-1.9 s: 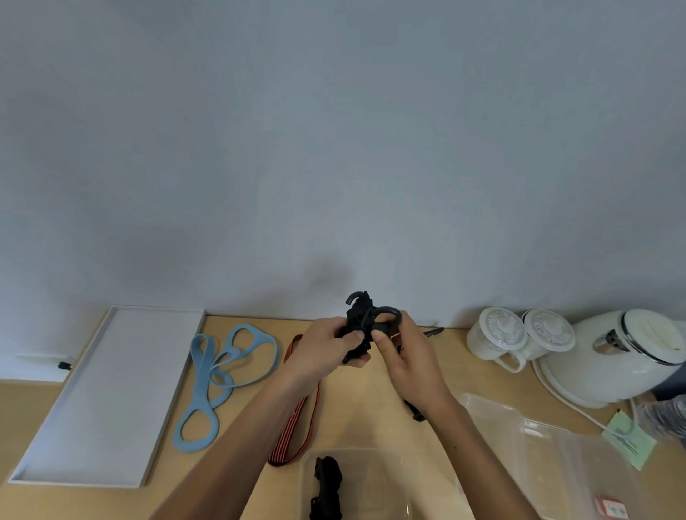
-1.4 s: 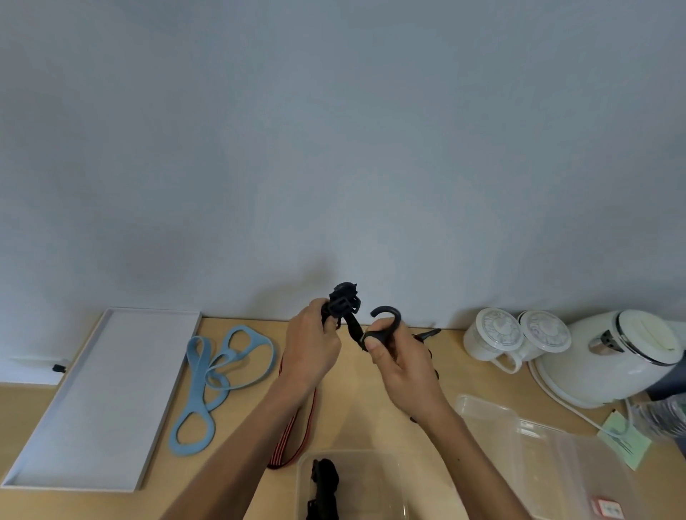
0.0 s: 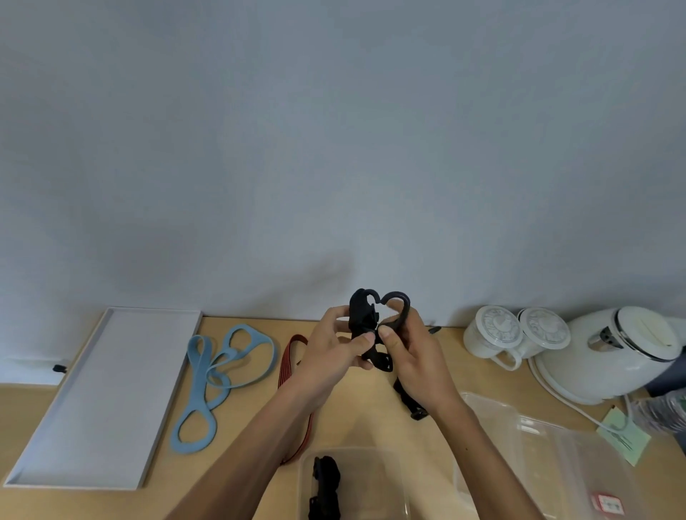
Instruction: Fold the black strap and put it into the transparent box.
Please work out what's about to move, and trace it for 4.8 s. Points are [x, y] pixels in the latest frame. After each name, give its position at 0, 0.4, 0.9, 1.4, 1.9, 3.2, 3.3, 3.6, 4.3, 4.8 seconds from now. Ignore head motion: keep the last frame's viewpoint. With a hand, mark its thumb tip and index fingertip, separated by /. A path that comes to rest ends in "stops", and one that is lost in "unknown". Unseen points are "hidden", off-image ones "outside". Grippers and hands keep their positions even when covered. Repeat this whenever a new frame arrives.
black strap with hooks: [370, 324] [371, 321] [370, 317] [373, 317] [377, 320] [370, 326] [370, 326] [373, 329] [353, 365] [352, 408]
left hand: [373, 333]/[364, 312] [375, 337]/[363, 306] [374, 328]/[364, 304] [374, 329]/[367, 297] [377, 333]/[369, 300] [372, 324]/[367, 301] [373, 324]/[367, 301] [375, 329]/[371, 305] [347, 369]/[355, 351] [346, 414]/[358, 402]
right hand: [381, 327]/[380, 306] [380, 321]/[393, 278] [382, 315]/[392, 281] [382, 323]/[386, 280] [389, 324]/[385, 283] [384, 328]/[369, 292] [381, 324]/[368, 292] [385, 321]/[385, 310] [369, 363]/[370, 342] [362, 413]/[361, 383]

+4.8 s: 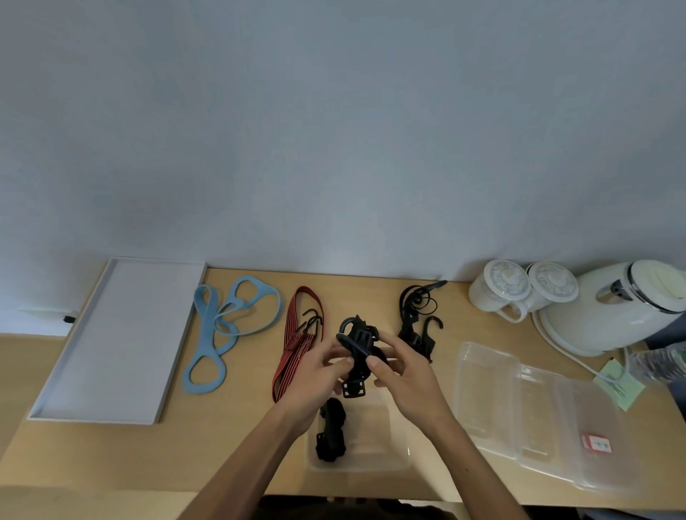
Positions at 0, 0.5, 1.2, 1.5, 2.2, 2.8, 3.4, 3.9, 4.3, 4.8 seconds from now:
black strap with hooks: [359, 352] [359, 406] [360, 422] [358, 425] [355, 428] [358, 430] stops
black strap with hooks: [417, 322] [417, 322] [417, 322] [417, 322] [417, 322] [417, 322] [415, 320] [416, 319] [407, 308] [378, 293]
left hand: [354, 357]/[366, 347] [354, 388]/[347, 377] [349, 411]/[350, 401] [335, 404]/[341, 391] [348, 419]/[348, 398] [345, 413]/[349, 395] [362, 366]/[370, 359] [369, 351]/[375, 342] [381, 325]/[391, 285] [342, 286]/[346, 278]
right hand: [369, 357]/[368, 330] [356, 409]/[372, 382] [349, 426]/[357, 412] [358, 431]/[364, 403] [357, 428]/[354, 413] [355, 434]/[363, 407] [415, 351]/[412, 333] [416, 358]/[417, 328] [397, 327]/[393, 301] [398, 311]/[395, 281]

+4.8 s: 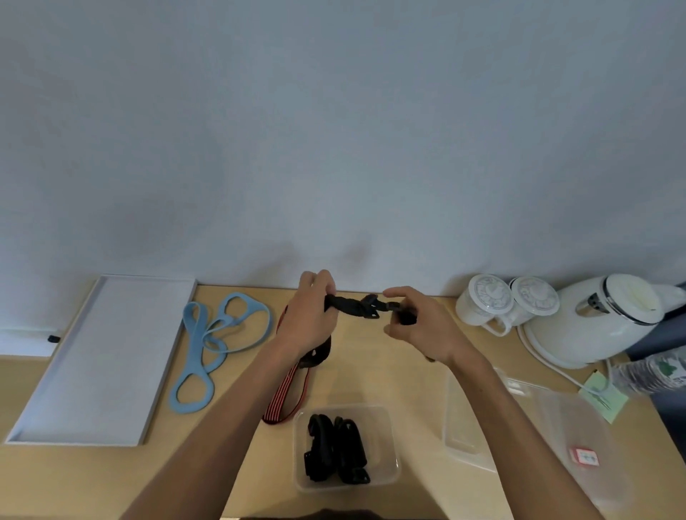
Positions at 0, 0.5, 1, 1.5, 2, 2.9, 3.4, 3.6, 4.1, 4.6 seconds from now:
left hand: [330, 302]/[333, 294] [311, 326]/[309, 334] [301, 314]/[294, 309] [289, 322]/[291, 311] [267, 304]/[269, 293] [257, 309]/[259, 305] [271, 297]/[268, 303] [286, 283]/[281, 291] [327, 282]/[340, 282] [337, 293]/[354, 287]
right hand: [384, 326]/[381, 296] [434, 294]/[423, 289] [426, 293]/[429, 303] [450, 301]/[436, 291] [459, 311]/[453, 308] [451, 317]/[451, 315] [444, 304]/[452, 305] [433, 301]/[429, 298] [397, 339]/[393, 304] [340, 320]/[357, 274]

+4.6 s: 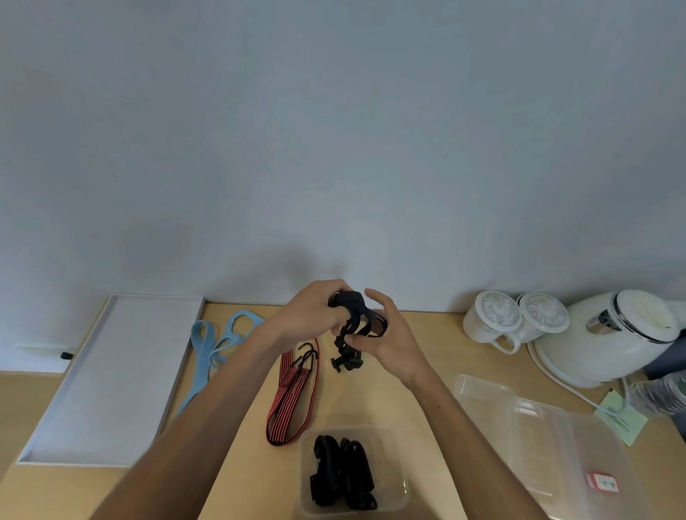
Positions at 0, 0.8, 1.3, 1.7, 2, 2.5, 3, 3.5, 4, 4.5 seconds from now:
black strap with hooks: [353, 325] [364, 322] [356, 320] [352, 321] [354, 322] [346, 326] [342, 331] [350, 326] [365, 311] [354, 317]
left hand: [341, 314]/[357, 307] [327, 291]/[338, 290] [313, 286]/[319, 282] [313, 293]/[329, 286] [314, 294]/[338, 284] [312, 296]/[336, 287] [315, 297]/[335, 294] [327, 288]/[342, 284] [336, 303]/[336, 303] [328, 291]/[330, 288]
right hand: [344, 340]/[361, 293] [355, 319]/[349, 337] [348, 323]/[342, 336] [343, 324]/[344, 340] [355, 320]/[356, 332] [356, 318]/[356, 326] [373, 312]/[363, 317] [332, 329]/[336, 333] [377, 289]/[365, 293] [349, 323]/[342, 320]

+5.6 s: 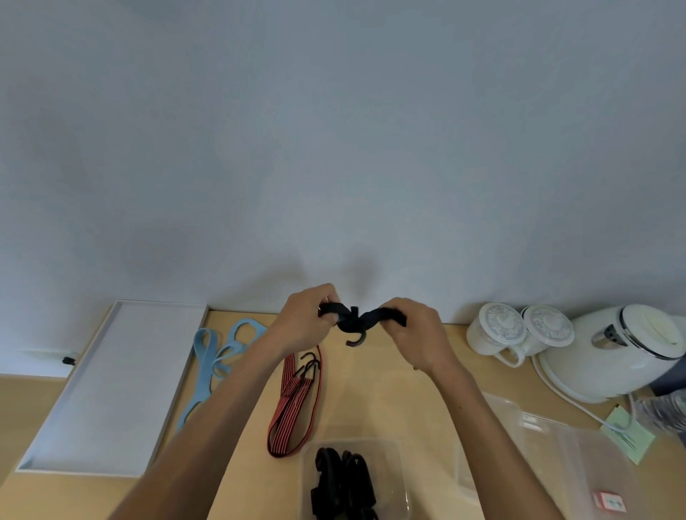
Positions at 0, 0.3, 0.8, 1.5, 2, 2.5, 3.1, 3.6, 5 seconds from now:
black strap with hooks: [359, 319] [381, 314] [348, 318] [371, 302] [354, 306] [357, 299] [372, 297] [381, 297] [364, 323]
left hand: [333, 312]/[339, 311] [360, 309]/[367, 309] [326, 299]/[328, 296] [357, 301]/[356, 301] [329, 309]/[333, 302] [337, 314]/[334, 309] [355, 320]/[361, 304] [369, 308]/[365, 310] [359, 335]/[363, 302]
right hand: [386, 317]/[374, 315] [374, 321]/[367, 331] [359, 355]/[345, 343] [355, 331]/[357, 336] [361, 319]/[364, 303] [368, 310]/[363, 305] [374, 308]/[371, 303] [383, 315]/[378, 307] [377, 329]/[373, 302]

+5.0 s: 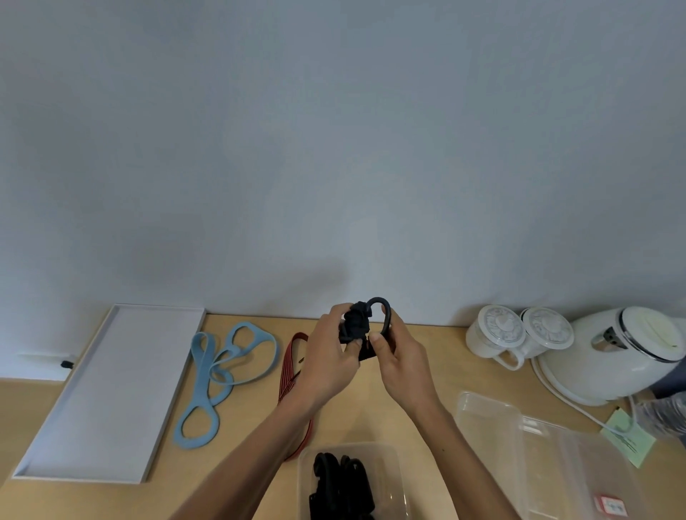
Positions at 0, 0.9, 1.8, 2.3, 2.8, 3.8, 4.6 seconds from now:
black strap with hooks: [362, 327] [368, 331] [367, 336] [368, 340] [369, 340] [372, 336] [371, 359]
left hand: [357, 340]/[361, 307] [360, 344]/[369, 314] [363, 347]/[373, 316] [363, 347]/[380, 325] [361, 317]/[372, 312] [355, 312]/[364, 301] [360, 330]/[371, 325]
right hand: [375, 334]/[371, 306] [379, 326]/[372, 312] [378, 332]/[375, 338] [382, 334]/[374, 344] [386, 323]/[385, 341] [362, 354]/[370, 308] [361, 378]/[365, 332]

